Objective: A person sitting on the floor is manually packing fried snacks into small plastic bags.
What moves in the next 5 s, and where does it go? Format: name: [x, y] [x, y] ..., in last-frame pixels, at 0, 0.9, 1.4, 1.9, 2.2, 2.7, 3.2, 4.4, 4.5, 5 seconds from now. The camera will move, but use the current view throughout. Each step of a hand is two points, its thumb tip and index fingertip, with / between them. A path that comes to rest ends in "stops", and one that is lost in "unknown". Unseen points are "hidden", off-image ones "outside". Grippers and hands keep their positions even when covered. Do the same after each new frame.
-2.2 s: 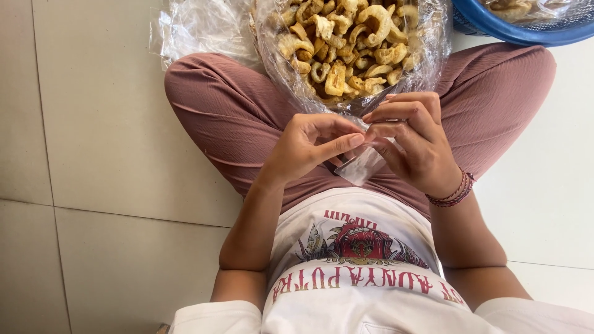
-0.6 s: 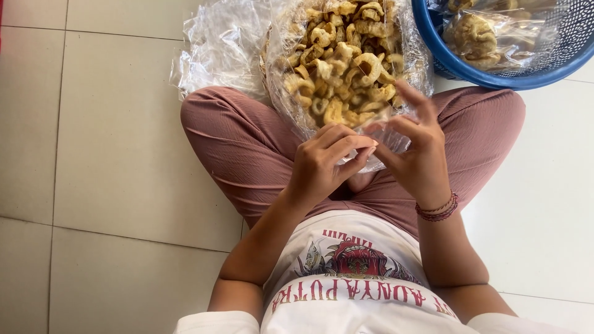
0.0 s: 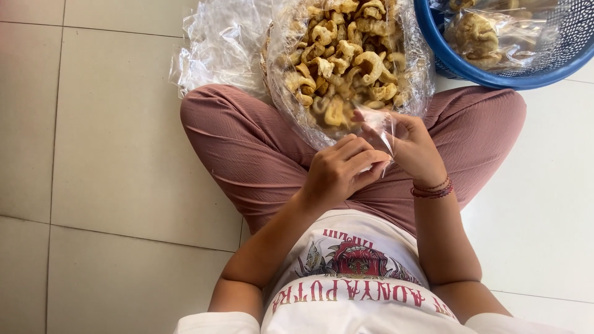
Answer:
small clear plastic bag: [360, 125] [336, 141] [301, 135] [306, 129] [316, 129] [292, 129] [286, 124] [320, 115] [318, 111] [328, 113]
pale curled fried snack: hidden hidden hidden hidden hidden [362, 62] [358, 76] [327, 129] [332, 126] [325, 115]
left hand: [381, 158]/[380, 160] [337, 153]/[353, 100] [294, 122]/[302, 89] [307, 119]/[313, 91] [313, 121]/[327, 96] [279, 116]/[295, 88] [269, 113]/[287, 83] [294, 107]/[316, 81] [305, 110]/[315, 93] [325, 113]/[327, 90]
right hand: [366, 133]/[364, 124] [331, 156]/[335, 144] [324, 165]/[323, 146] [337, 130]/[344, 126] [345, 122]/[345, 125] [343, 71]/[346, 64] [369, 77]/[367, 70] [344, 138]/[349, 125] [347, 137]/[351, 124] [348, 133]/[355, 124]

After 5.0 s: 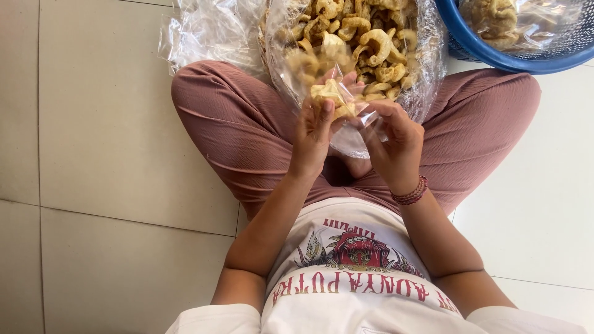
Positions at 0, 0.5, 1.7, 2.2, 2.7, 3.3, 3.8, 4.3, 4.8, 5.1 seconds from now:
small clear plastic bag: [334, 96] [339, 97] [276, 93] [306, 94] [309, 92] [329, 97] [333, 100] [340, 94] [350, 99] [358, 87]
pale curled fried snack: [331, 98] [331, 92] [262, 87] [290, 84] [290, 83] [315, 88] [309, 93] [311, 89] [328, 92] [334, 76]
long golden fried snack: hidden hidden [348, 91] [371, 107] [391, 93] [355, 108] [344, 103] [347, 94] [363, 102] [373, 94]
left hand: [332, 96]/[333, 71] [360, 118]/[346, 92] [251, 89]/[266, 78] [286, 93]/[290, 77] [290, 99]/[289, 67] [328, 107]/[324, 85] [345, 126]/[323, 71] [352, 109]/[330, 76] [350, 100]/[337, 80] [358, 83]/[351, 73]
right hand: [356, 119]/[363, 109] [351, 108]/[360, 107] [346, 97]/[349, 89] [398, 111]/[399, 96] [419, 104]/[422, 86] [372, 115]/[374, 98] [364, 109]/[378, 97] [372, 107]/[384, 68] [381, 89]/[387, 84] [402, 77]/[408, 74]

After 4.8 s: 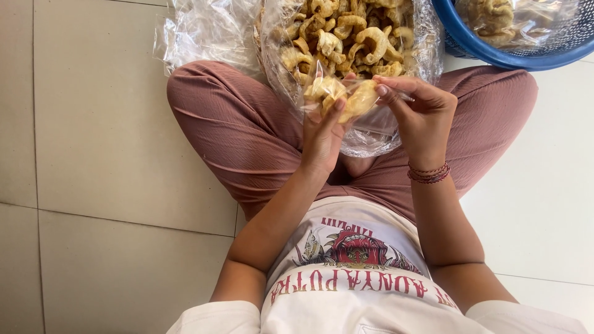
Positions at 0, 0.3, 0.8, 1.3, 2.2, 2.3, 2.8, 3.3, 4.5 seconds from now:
small clear plastic bag: [345, 97] [354, 85] [391, 73] [432, 56] outside outside outside stops
pale curled fried snack: [323, 91] [329, 74] [361, 67] [407, 49] outside outside outside stops
long golden fried snack: [358, 100] [369, 92] [409, 85] [455, 64] outside outside outside stops
left hand: [345, 98]/[332, 79] [352, 81]/[346, 72] [395, 66]/[393, 55] [455, 52]/[433, 15] [361, 122]/[370, 106] [358, 121]/[367, 106] [314, 99]/[318, 81] [215, 28]/outside [258, 40]/[255, 43]
right hand: [376, 87]/[381, 81] [397, 74]/[402, 71] [449, 71]/[456, 55] [491, 60]/[492, 53] outside outside outside [406, 56]/[406, 47] [403, 47]/[410, 36]

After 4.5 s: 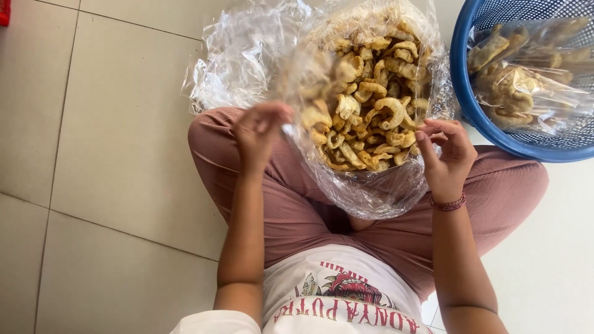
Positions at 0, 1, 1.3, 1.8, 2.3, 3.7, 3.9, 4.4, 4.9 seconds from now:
small clear plastic bag: [311, 82] [368, 189] [368, 185] [367, 186] [369, 189] [410, 132] [421, 134] [387, 149] [383, 153]
left hand: [290, 107]/[288, 109] [377, 174]/[389, 157] [375, 172]/[387, 159] [371, 170]/[383, 159] [381, 163]/[391, 157] [382, 157]/[384, 151] [381, 160]/[379, 153] [374, 160]/[379, 157] [376, 167]/[377, 164]
right hand: [416, 127]/[423, 119] [398, 155]/[405, 143] [404, 154]/[407, 150] [398, 158]/[402, 152] [397, 158]/[401, 154] [380, 169]/[381, 176] [385, 168]/[391, 167] [382, 174]/[393, 163] [382, 177]/[391, 167]

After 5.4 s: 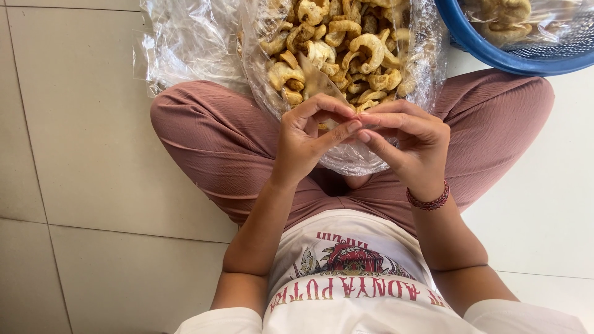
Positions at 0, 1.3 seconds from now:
small clear plastic bag: [327, 97] [344, 104]

